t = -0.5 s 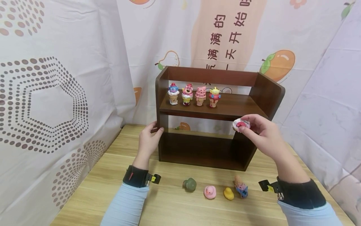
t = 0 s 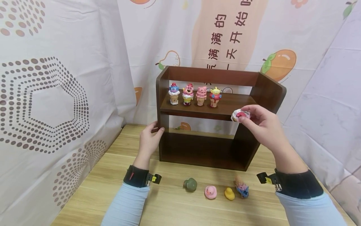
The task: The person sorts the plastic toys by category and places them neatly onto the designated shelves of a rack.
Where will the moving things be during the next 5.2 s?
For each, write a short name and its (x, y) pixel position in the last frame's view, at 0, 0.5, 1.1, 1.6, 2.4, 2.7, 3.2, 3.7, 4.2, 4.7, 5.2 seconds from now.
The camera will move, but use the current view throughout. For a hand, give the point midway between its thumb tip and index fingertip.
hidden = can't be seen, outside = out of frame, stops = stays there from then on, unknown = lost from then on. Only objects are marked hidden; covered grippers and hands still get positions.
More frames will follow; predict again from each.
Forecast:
white and red ice cream toy with yellow cone: (240, 116) (237, 109) (235, 104) (233, 103) (230, 102) stops
right hand: (245, 115) (242, 107) (240, 101) (239, 99) (235, 96) (235, 95) (235, 94) (242, 92) (238, 98) stops

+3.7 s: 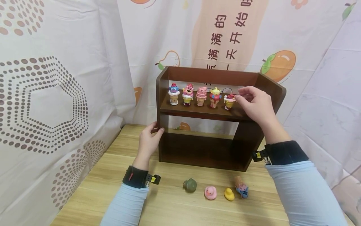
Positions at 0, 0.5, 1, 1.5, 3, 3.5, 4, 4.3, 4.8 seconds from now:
right hand: (242, 93) (238, 98) (236, 99) (235, 99) (239, 98) (240, 110) (239, 129) (242, 143) (248, 152)

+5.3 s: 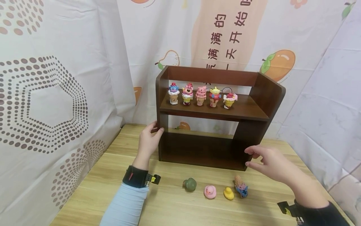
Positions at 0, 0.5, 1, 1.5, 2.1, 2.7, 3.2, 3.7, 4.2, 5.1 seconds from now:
right hand: (250, 160) (252, 173) (248, 185) (246, 189) (244, 190) (244, 190) stops

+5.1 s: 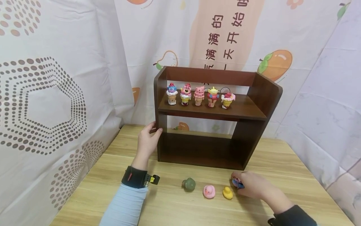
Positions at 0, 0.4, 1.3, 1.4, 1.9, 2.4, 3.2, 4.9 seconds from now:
blue Stitch ice cream cone toy: (237, 183) (237, 181) (237, 180) (237, 180) (238, 178) (238, 177) (239, 167) (246, 140)
right hand: (240, 188) (239, 186) (239, 183) (239, 182) (239, 180) (239, 179) (241, 169) (253, 142)

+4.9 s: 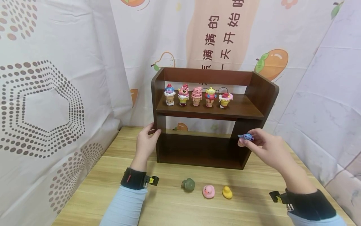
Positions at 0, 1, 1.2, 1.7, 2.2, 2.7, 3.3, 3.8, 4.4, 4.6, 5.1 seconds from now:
blue Stitch ice cream cone toy: (244, 139) (251, 120) (252, 117) (253, 110) (249, 105) (247, 103) (245, 102) (243, 101) stops
right hand: (251, 141) (257, 121) (258, 118) (259, 109) (256, 104) (253, 101) (251, 98) (248, 96) (248, 92) stops

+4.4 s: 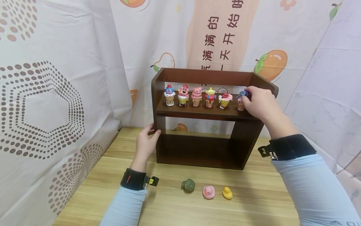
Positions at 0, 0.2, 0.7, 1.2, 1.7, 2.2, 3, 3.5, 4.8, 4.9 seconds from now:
right hand: (247, 92) (248, 92) (248, 93) (248, 92) (248, 91) (251, 91) (257, 99) (252, 119) (243, 152) (242, 155)

